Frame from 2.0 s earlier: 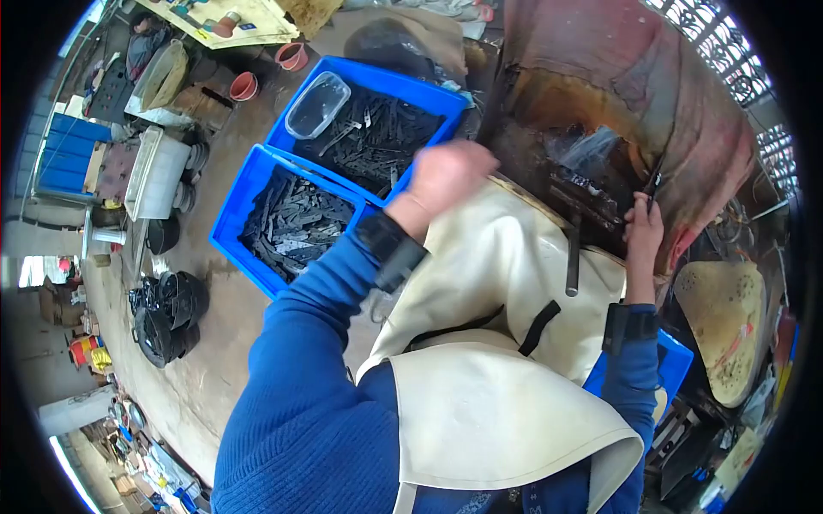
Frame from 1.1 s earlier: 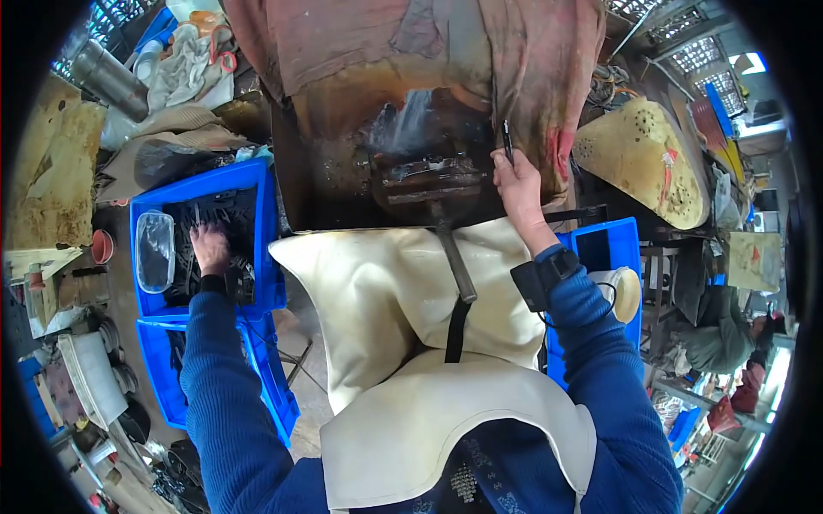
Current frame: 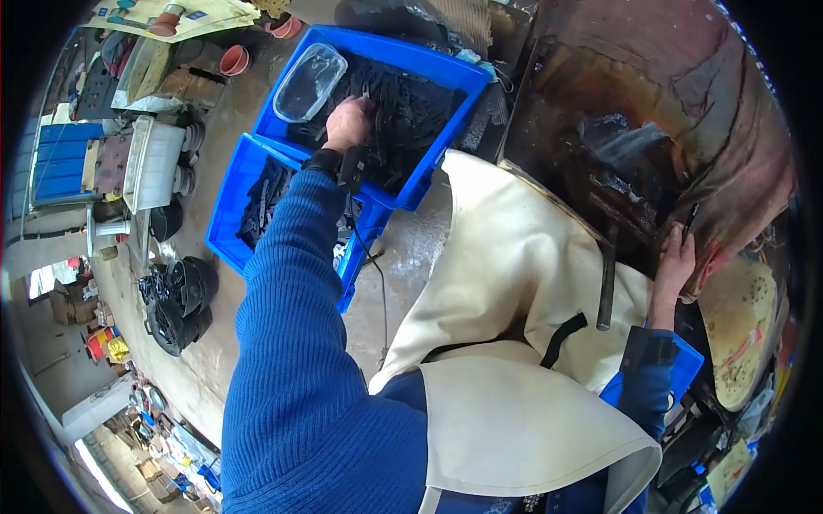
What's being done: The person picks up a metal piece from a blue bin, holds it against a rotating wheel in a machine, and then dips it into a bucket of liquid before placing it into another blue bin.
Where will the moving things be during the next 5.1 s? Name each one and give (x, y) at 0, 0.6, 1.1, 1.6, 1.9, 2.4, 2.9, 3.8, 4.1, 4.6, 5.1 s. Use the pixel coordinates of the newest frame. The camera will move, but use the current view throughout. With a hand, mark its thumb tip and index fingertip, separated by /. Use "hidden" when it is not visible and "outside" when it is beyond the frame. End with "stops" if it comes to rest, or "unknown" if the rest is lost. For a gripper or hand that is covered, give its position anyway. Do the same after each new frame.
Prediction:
metal clamp jig with lever handle: (617, 208) (617, 208) (617, 208) (617, 208) (617, 208) (617, 208) (617, 208) (617, 208) (617, 208) (624, 201) (650, 168)
thin dark metal blades: (689, 221) (666, 202) (666, 202) (676, 205) (682, 207) (676, 203) (670, 202) (659, 197) (660, 197) (662, 198) (666, 202)
flat dark metal blank: hidden hidden hidden hidden hidden (440, 72) (622, 136) (609, 167) hidden hidden hidden
left hand: (368, 114)/(371, 106) (374, 128)/(378, 121) (382, 92)/(379, 92) (431, 144)/(430, 141) (397, 131)/(395, 125) (440, 82)/(449, 73) (602, 133)/(612, 128) (579, 154)/(608, 163) (584, 150)/(613, 160) (581, 270)/(606, 274) (669, 168)/(690, 128)
right hand: (676, 228)/(672, 225) (656, 219)/(653, 218) (662, 214)/(658, 219) (640, 206)/(639, 202) (671, 218)/(671, 218) (669, 216)/(668, 217) (664, 214)/(661, 220) (655, 213)/(656, 221) (650, 226)/(654, 226) (655, 219)/(655, 218) (663, 217)/(660, 222)

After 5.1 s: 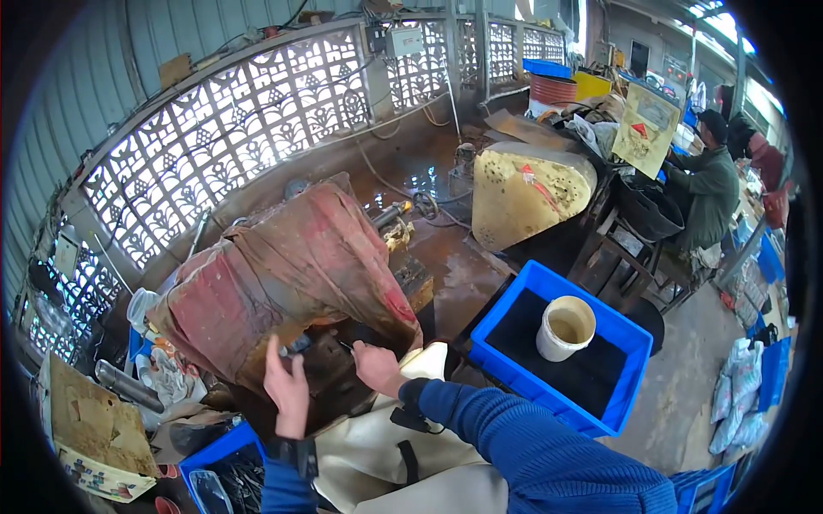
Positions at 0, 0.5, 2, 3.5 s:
thin dark metal blades: (347, 347) (348, 346) hidden (361, 337)
left hand: (303, 360)/(278, 338) (273, 315)/(254, 298) (261, 487)/(263, 481) (230, 486)/(233, 477)
right hand: (357, 353)/(363, 354) (357, 354)/(362, 354) (360, 354)/(366, 352) (381, 353)/(381, 350)

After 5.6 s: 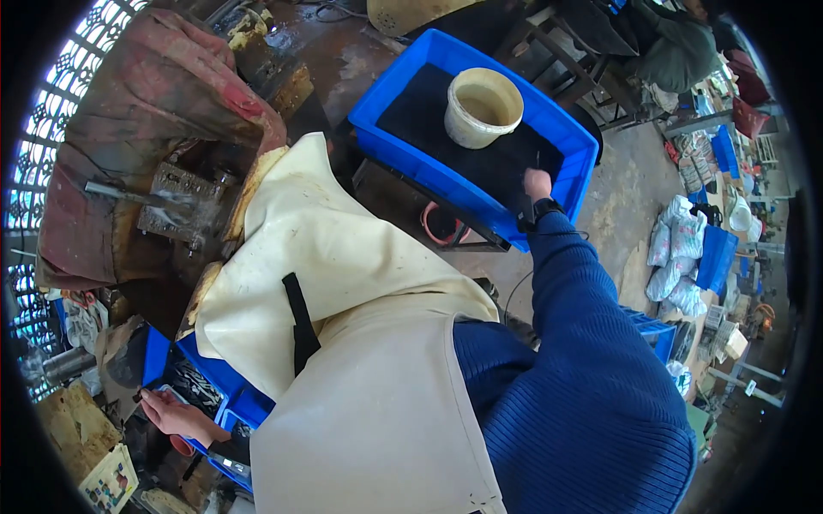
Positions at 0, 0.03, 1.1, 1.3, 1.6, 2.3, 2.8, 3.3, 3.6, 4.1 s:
metal clamp jig with lever handle: (177, 204) (177, 204) (177, 204) (177, 204) (177, 204) (177, 204) (177, 204) (177, 204) (177, 204) (160, 225)
thin dark metal blades: (536, 162) (535, 161) hidden hidden hidden hidden hidden hidden (135, 130) (94, 190)
flat dark metal blank: (140, 394) (139, 398) (148, 386) (149, 387) (149, 383) (149, 377) (150, 388) (136, 344) (149, 292) (153, 277)
left hand: (146, 393)/(143, 389) (146, 396)/(143, 392) (153, 383)/(154, 379) (155, 385)/(158, 381) (154, 381)/(157, 378) (156, 376)/(160, 374) (157, 387)/(159, 383) (143, 349)/(147, 343) (162, 292)/(149, 285) (163, 283)/(145, 273)
right hand: (524, 180)/(526, 181) (521, 183)/(523, 183) (512, 186)/(516, 189) (510, 182)/(512, 189) (505, 193)/(513, 191) (506, 194)/(508, 191) (514, 183)/(519, 187) (414, 68)/(408, 63) (136, 143)/(143, 127) (102, 198)/(108, 177)

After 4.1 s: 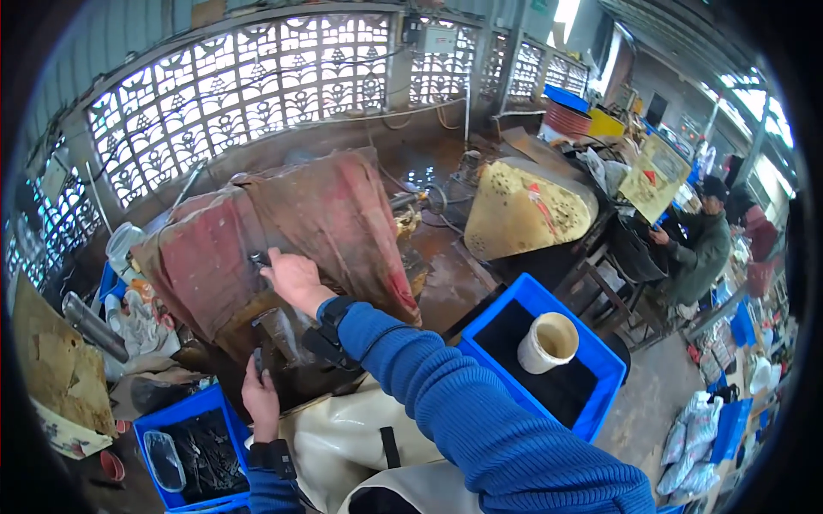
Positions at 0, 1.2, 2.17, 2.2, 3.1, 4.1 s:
metal clamp jig with lever handle: (285, 330) (293, 326) (319, 365) (320, 366) (318, 370) (324, 365)
thin dark metal blades: (260, 260) (267, 260) (353, 438) (352, 438) (344, 322) (359, 431)
flat dark metal blank: (259, 362) (261, 353) hidden hidden hidden (301, 350)
left hand: (265, 373)/(253, 354) (269, 380)/(270, 358) (283, 377)/(283, 376) (282, 379)/(281, 378) (306, 395)/(296, 353) (285, 364)/(297, 350)
right hand: (264, 273)/(277, 262) (263, 266)/(276, 257) (364, 431)/(352, 420) (363, 432)/(348, 420) (352, 329)/(337, 330) (368, 441)/(354, 427)

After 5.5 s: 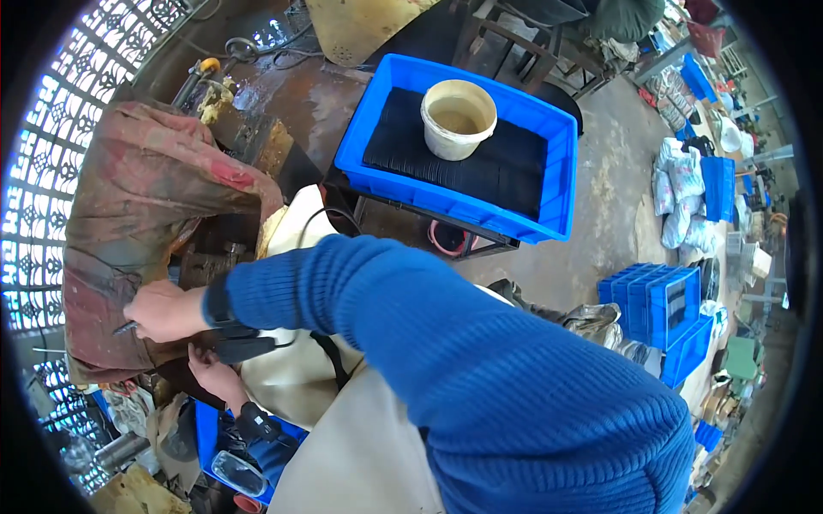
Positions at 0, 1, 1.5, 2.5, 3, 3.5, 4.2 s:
metal clamp jig with lever handle: (203, 276) (186, 305) (189, 281) stops
thin dark metal blades: (125, 328) (103, 273) (226, 235) (227, 216) (229, 217) (228, 222) (232, 231)
left hand: (206, 352)/(190, 344) (218, 346)/(202, 340) (214, 343)/(198, 337) (334, 478)/(329, 476) (323, 458)/(320, 457) (329, 463)/(327, 461) (277, 483)/(273, 478)
right hand: (144, 336)/(144, 323) (112, 286)/(118, 273) (232, 238)/(239, 236) (234, 222)/(240, 211) (234, 222)/(239, 211) (234, 228)/(238, 217) (236, 225)/(240, 218)

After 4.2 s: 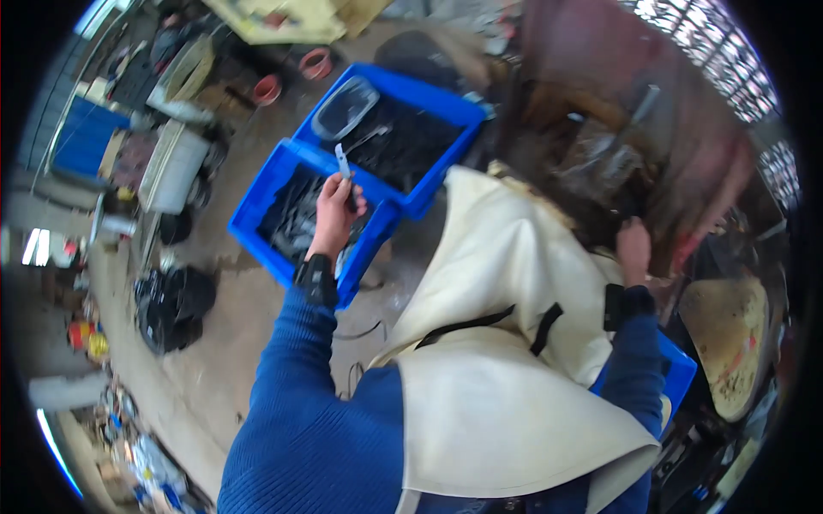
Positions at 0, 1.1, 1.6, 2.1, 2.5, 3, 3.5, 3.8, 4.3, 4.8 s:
thin dark metal blades: (620, 216) (620, 213) (619, 213) (620, 211) (650, 181) (642, 72) (630, 74) stops
flat gray metal blank: (343, 167) (566, 176) (563, 171) (560, 165) (576, 159) (564, 168) (561, 172) (563, 163) stops
left hand: (346, 180)/(353, 177) (557, 180)/(549, 177) (553, 176)/(545, 175) (549, 176)/(547, 168) (553, 179)/(571, 165) (547, 181)/(554, 178) stops
right hand: (626, 225)/(627, 226) (617, 232)/(616, 232) (617, 233)/(616, 232) (616, 232)/(617, 232) (644, 189)/(644, 193) (637, 76)/(648, 87) (629, 85)/(637, 96) stops

